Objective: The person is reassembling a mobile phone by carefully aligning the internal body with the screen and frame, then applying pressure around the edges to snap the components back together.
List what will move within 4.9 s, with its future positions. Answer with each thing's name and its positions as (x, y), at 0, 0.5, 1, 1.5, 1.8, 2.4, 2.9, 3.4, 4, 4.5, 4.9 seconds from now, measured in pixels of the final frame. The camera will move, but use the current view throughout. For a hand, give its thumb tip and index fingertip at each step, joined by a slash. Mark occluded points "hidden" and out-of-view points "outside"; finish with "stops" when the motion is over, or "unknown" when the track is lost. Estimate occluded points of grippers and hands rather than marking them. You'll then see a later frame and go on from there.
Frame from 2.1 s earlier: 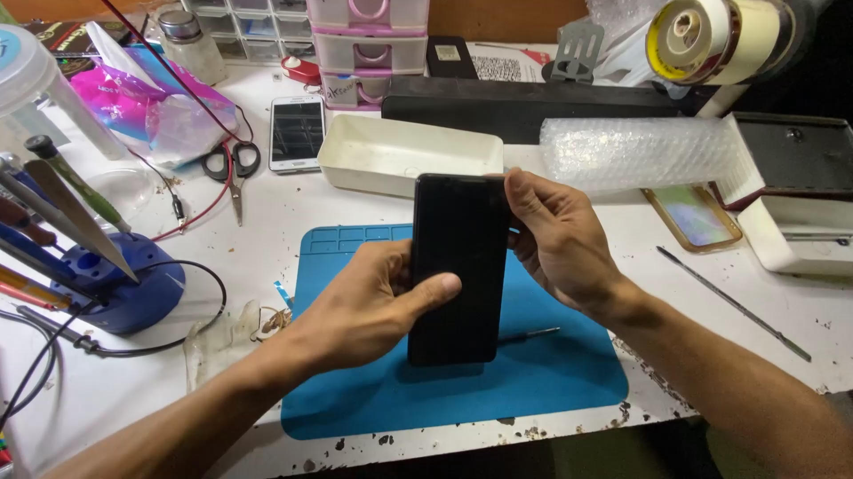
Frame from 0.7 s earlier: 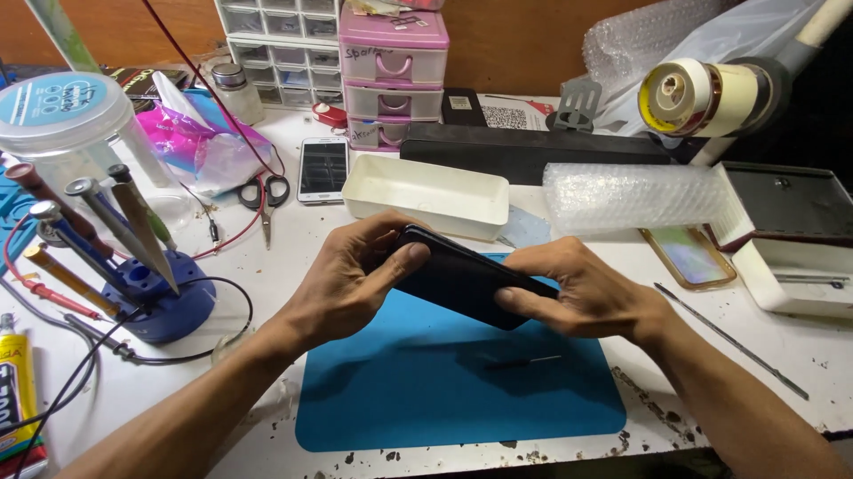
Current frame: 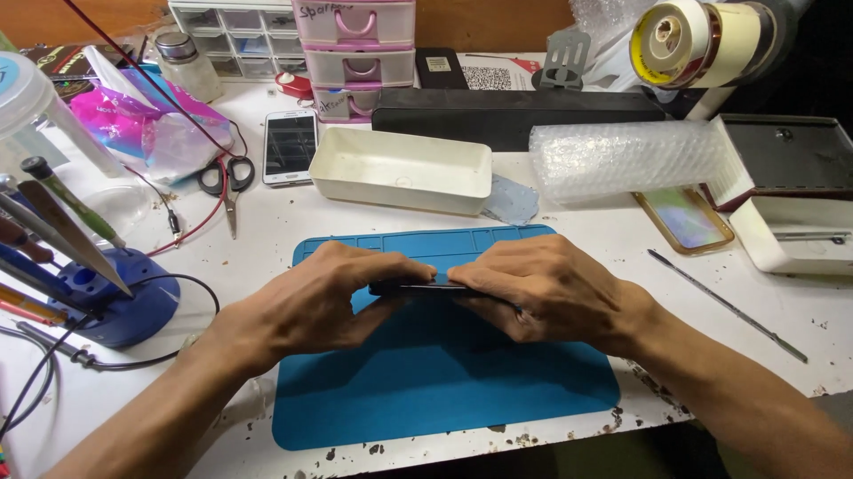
black phone screen: (440, 291) (440, 288) (439, 297) (437, 300) (438, 295) (448, 292) (455, 280) (447, 236) (423, 278) (427, 285) (431, 291)
black phone body frame: (440, 286) (440, 284) (439, 292) (437, 294) (438, 290) (448, 287) (455, 275) (447, 238) (425, 285) (430, 294) (434, 298)
left hand: (400, 296)/(439, 279) (408, 293)/(445, 278) (402, 304)/(432, 296) (400, 306)/(425, 290) (400, 301)/(425, 294) (412, 308)/(437, 289) (415, 301)/(436, 272) (425, 244)/(430, 198) (455, 309)/(412, 214) (456, 320)/(423, 232) (453, 327)/(425, 233)
right hand: (458, 291)/(451, 290) (459, 287)/(447, 283) (461, 296)/(448, 289) (472, 300)/(457, 291) (464, 299)/(444, 284) (468, 307)/(459, 283) (477, 298)/(465, 271) (481, 226)/(460, 228) (462, 267)/(450, 282) (491, 249)/(459, 211) (492, 268)/(472, 226)

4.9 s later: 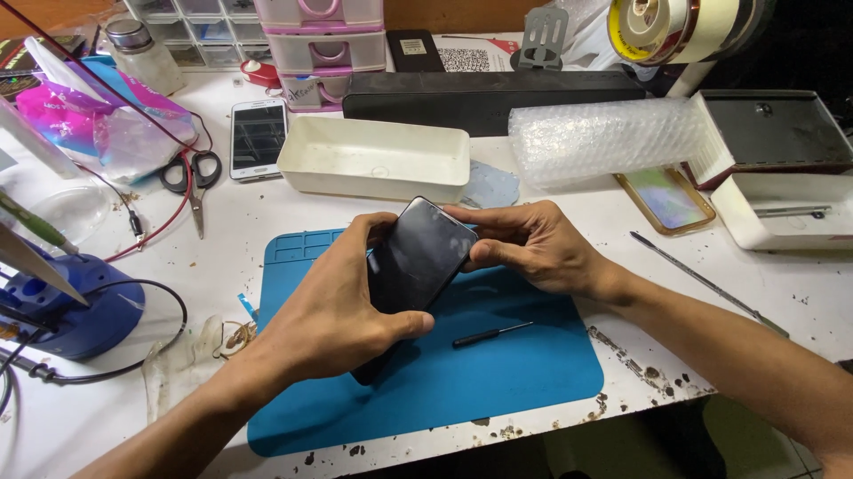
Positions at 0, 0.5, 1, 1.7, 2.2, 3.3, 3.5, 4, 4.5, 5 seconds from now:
black phone screen: (408, 282) (410, 279) (410, 273) (396, 263) (397, 265) (401, 271) (401, 270) (394, 268) stops
black phone body frame: (412, 290) (416, 295) (414, 304) (408, 305) (404, 308) (408, 313) (407, 312) (403, 308) stops
left hand: (431, 320)/(400, 223) (443, 287)/(406, 226) (440, 280)/(406, 218) (431, 265)/(399, 210) (431, 265)/(401, 209) (432, 272)/(411, 214) (433, 270)/(408, 213) (428, 260)/(412, 216) stops
right hand: (471, 256)/(449, 213) (475, 260)/(450, 214) (478, 257)/(453, 213) (478, 290)/(453, 264) (466, 303)/(455, 283) (470, 307)/(448, 303) (469, 300)/(459, 297) (466, 305)/(456, 299) (461, 307)/(455, 293) (472, 288)/(462, 277)

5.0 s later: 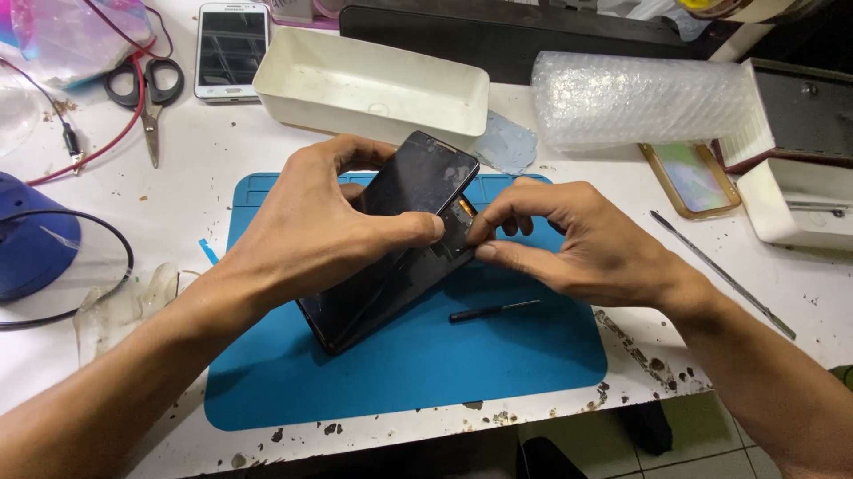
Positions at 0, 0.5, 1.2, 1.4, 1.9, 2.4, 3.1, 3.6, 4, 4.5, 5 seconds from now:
black phone screen: (389, 229) (387, 236) (392, 242) (396, 239) (363, 246) (325, 261) (331, 254) stops
left hand: (435, 223)/(409, 167) (437, 228)/(407, 169) (438, 243)/(412, 183) (440, 250)/(416, 170) (398, 273)/(377, 216) (422, 256)/(430, 241) (443, 279)/(433, 280) (434, 284)/(436, 292) (422, 286)/(444, 298) (429, 296)/(437, 296) (433, 299)/(443, 295)
right hand: (482, 258)/(470, 244) (472, 268)/(463, 260) (468, 275)/(458, 265) (468, 272)/(460, 266) (481, 250)/(469, 253) (469, 264)/(451, 259) (466, 273)/(446, 268) (470, 285)/(451, 280) (472, 282)/(457, 279) (469, 284)/(453, 275) (465, 281)/(450, 282)

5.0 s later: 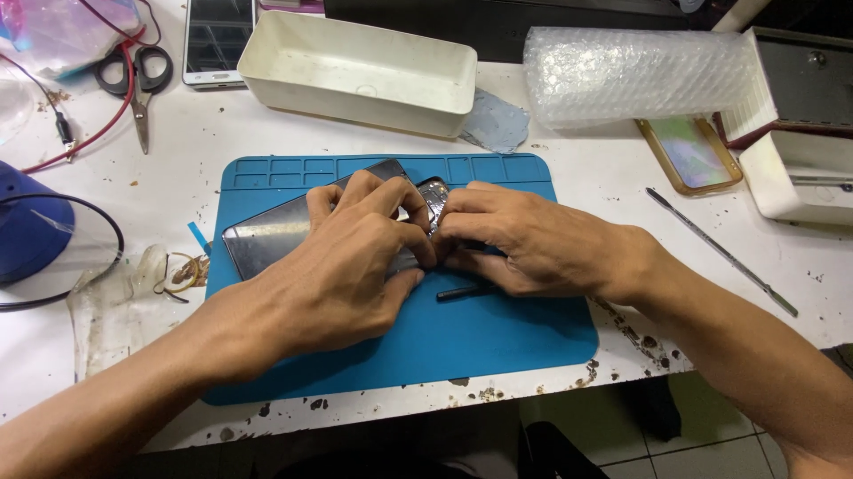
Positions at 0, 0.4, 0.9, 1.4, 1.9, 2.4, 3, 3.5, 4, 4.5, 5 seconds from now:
black phone screen: (320, 232) (323, 233) (330, 232) (336, 231) (345, 220) (378, 236) (393, 245) (402, 236) stops
black phone body frame: (381, 254) (382, 257) (385, 256) (384, 257) (389, 264) (389, 264) (398, 262) (402, 246) (402, 241) stops
left hand: (421, 277)/(432, 273) (400, 281)/(414, 288) (407, 277)/(404, 282) (403, 278)/(413, 258) (310, 288)/(312, 191) (363, 296)/(363, 198) (345, 321)/(373, 210) (336, 288)/(379, 185) (341, 282)/(372, 185) (340, 284)/(363, 199) (339, 280)/(369, 190)
right hand: (452, 259)/(437, 260) (457, 263)/(448, 262) (451, 268)/(448, 261) (456, 265)/(443, 261) (407, 216)/(376, 144) (431, 233)/(392, 168) (448, 250)/(414, 180) (469, 278)/(433, 181) (467, 283)/(445, 190) stops

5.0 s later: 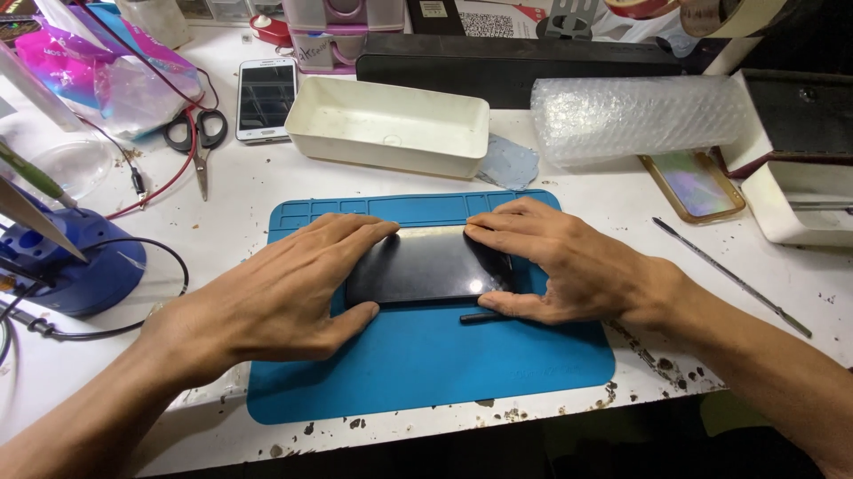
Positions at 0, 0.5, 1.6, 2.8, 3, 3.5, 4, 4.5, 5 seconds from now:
black phone screen: (431, 266) (431, 269) (431, 265) (450, 236) (455, 237) (460, 219) (455, 221) (460, 189) (425, 246)
black phone body frame: (431, 271) (432, 273) (431, 262) (451, 238) (456, 239) (461, 221) (456, 223) (461, 192) (425, 247)
left hand: (374, 309)/(399, 229) (374, 313)/(403, 223) (378, 232)/(398, 232) (436, 240)/(444, 251) (441, 247)/(430, 272) (435, 271)/(440, 273) (432, 279)/(416, 292) (433, 261)/(428, 288) (422, 218)/(420, 221)
right hand: (487, 305)/(464, 230) (490, 251)/(474, 216) (500, 220)/(484, 244) (501, 223)/(482, 234) (507, 221)/(490, 238) (497, 214)/(473, 209) (469, 237)/(467, 256) (465, 267)/(477, 312) (466, 307)/(516, 329)

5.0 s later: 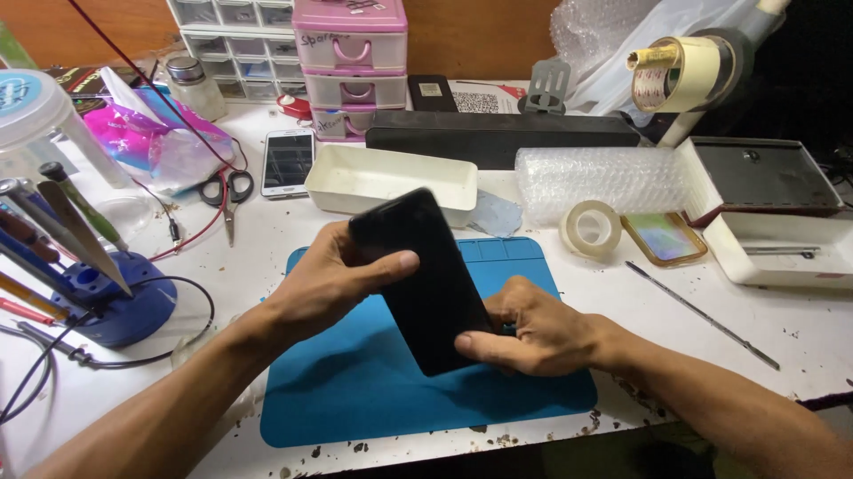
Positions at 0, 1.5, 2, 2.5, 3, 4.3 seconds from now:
black phone screen: (424, 282) (456, 310) (447, 301) (445, 297) (436, 296) (461, 305)
black phone body frame: (424, 282) (456, 302) (447, 294) (445, 291) (436, 289) (461, 297)
left hand: (421, 259)/(419, 261) (444, 312)/(471, 302) (433, 294)/(451, 297) (428, 302)/(447, 287) (418, 302)/(442, 285) (438, 310)/(458, 290)
right hand: (459, 336)/(503, 356) (473, 309)/(464, 291) (456, 298)/(454, 279) (448, 297)/(446, 280) (457, 299)/(452, 284) (472, 322)/(469, 277)

